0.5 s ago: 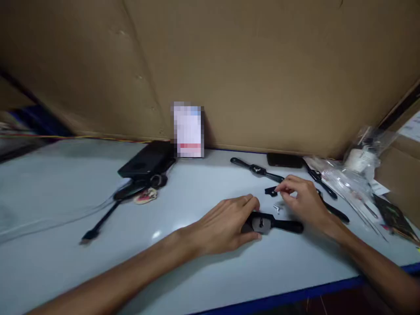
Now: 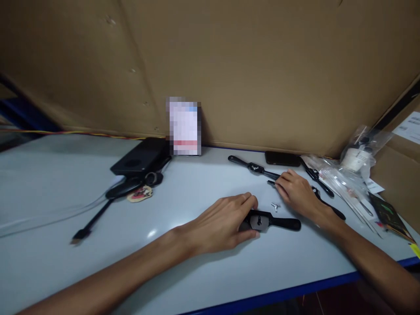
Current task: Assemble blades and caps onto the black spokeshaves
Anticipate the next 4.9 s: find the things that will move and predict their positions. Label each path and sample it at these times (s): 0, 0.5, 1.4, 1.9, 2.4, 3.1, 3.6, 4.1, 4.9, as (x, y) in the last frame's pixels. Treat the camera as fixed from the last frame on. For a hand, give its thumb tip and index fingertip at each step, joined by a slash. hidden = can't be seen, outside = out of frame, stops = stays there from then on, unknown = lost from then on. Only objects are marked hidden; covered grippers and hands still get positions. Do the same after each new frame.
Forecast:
black spokeshave: (260, 220) (255, 221) (260, 220) (257, 221) (257, 221) (254, 222) (253, 222) (253, 219) (250, 220)
black spokeshave cap: (273, 184) (257, 222) (260, 221) (259, 223) (259, 224) hidden hidden hidden hidden
silver thumb screw: (275, 207) (275, 205) (276, 203) (264, 219) (258, 220) hidden hidden hidden hidden
right hand: (276, 185)/(274, 188) (265, 221)/(265, 228) (281, 205)/(279, 206) (267, 220)/(265, 220) (265, 217)/(256, 225) (271, 221)/(255, 228) (262, 224)/(255, 231) (259, 221)/(252, 226) (259, 221)/(255, 228)

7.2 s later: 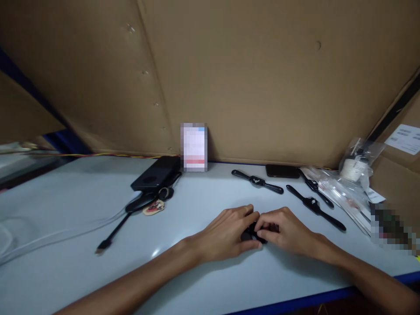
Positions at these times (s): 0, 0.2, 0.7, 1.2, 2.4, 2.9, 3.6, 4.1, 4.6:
right hand: (261, 234)/(256, 238) (265, 232)/(254, 236) (262, 240)/(259, 249) (265, 231)/(262, 241) (266, 239)/(263, 250) (267, 230)/(262, 240) (263, 238)/(260, 234) stops

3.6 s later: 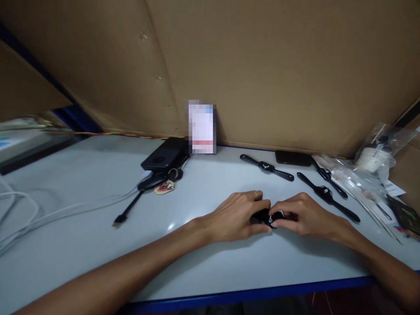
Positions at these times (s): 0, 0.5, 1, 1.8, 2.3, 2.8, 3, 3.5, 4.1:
black spokeshave: (266, 217) (265, 217) (260, 218) (266, 218) (266, 217) (261, 208) (261, 207) (250, 175) (252, 166)
black spokeshave cap: hidden hidden hidden (268, 220) (267, 219) (262, 209) (262, 209) (251, 176) (253, 167)
silver thumb screw: (270, 220) hidden hidden (265, 220) (265, 218) (261, 208) (260, 209) (249, 176) (251, 166)
left hand: (272, 230)/(265, 217) (272, 232)/(264, 217) (271, 228)/(263, 222) (272, 228)/(267, 216) (272, 226)/(267, 214) (266, 215)/(262, 206) (267, 215)/(263, 205) (247, 180)/(251, 170) (254, 192)/(255, 177)
right hand: (272, 223)/(269, 219) (269, 220)/(274, 222) (266, 222)/(272, 221) (324, 165)/(322, 166) unknown

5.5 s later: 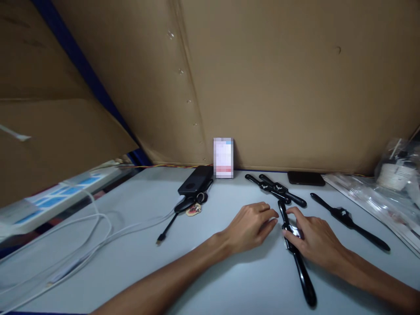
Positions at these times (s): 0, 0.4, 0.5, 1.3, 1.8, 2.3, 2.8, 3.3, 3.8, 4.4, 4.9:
black spokeshave: (292, 234) (293, 236) (294, 235) (289, 226) (289, 225) (290, 225) (289, 226) (287, 228) (285, 227) stops
left hand: (276, 220)/(279, 222) (306, 307)/(298, 278) (303, 301)/(296, 275) (279, 236)/(277, 226) (280, 238)/(276, 232) (280, 238)/(276, 230) (280, 238)/(277, 229) (277, 236)/(278, 226) stops
right hand: (286, 230)/(286, 215) (286, 225)/(286, 214) (286, 223)/(288, 215) (285, 230)/(292, 230) (285, 226)/(295, 234) (286, 226)/(297, 236) (290, 225)/(290, 231) (298, 229)/(286, 231) (300, 229)/(288, 236) (299, 226)/(284, 231) (285, 232)/(283, 231)

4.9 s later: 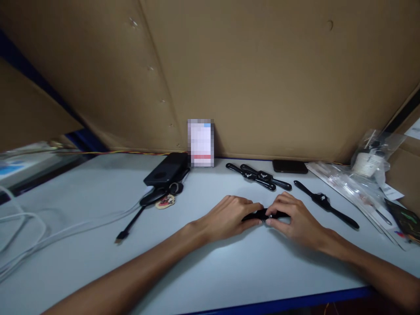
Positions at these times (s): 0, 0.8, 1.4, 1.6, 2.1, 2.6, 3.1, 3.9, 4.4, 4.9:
silver thumb screw: (270, 216) (271, 216) (268, 218) (270, 215) (270, 216) (271, 216) (270, 217) (273, 203) stops
right hand: (268, 219)/(266, 218) (278, 216)/(263, 217) (271, 218)/(268, 218) (267, 219)/(271, 220) (279, 211)/(266, 212) (275, 220)/(265, 215) (269, 222)/(265, 221) (277, 201)/(269, 200) (268, 220)/(261, 208) (274, 220)/(269, 225)

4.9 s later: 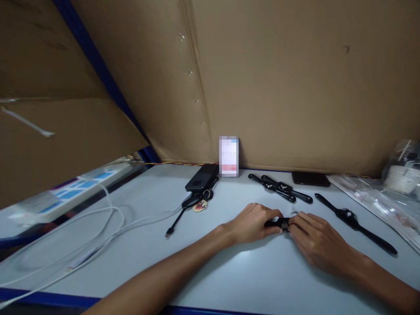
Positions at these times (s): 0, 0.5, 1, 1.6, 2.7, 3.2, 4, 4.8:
black spokeshave: (285, 224) (287, 226) (290, 226) (290, 228) (354, 179) (349, 192) (348, 196) (345, 192)
black spokeshave cap: (286, 225) (286, 231) (305, 209) (301, 209) (303, 215) stops
flat steel blade: hidden (285, 233) (299, 206) (298, 205) (303, 206) stops
left hand: (279, 230)/(283, 220) (279, 227)/(282, 221) (281, 230)/(282, 222) (279, 233)/(279, 224) (279, 219)/(277, 228) (278, 225)/(279, 229) (279, 229)/(281, 230) (280, 229)/(281, 231)
right hand: (295, 232)/(290, 237) (293, 232)/(284, 231) (307, 206)/(299, 203) (300, 210)/(294, 208) (353, 179)/(349, 182) (354, 193)/(350, 193) (354, 195)/(353, 196) (339, 203)/(344, 202)

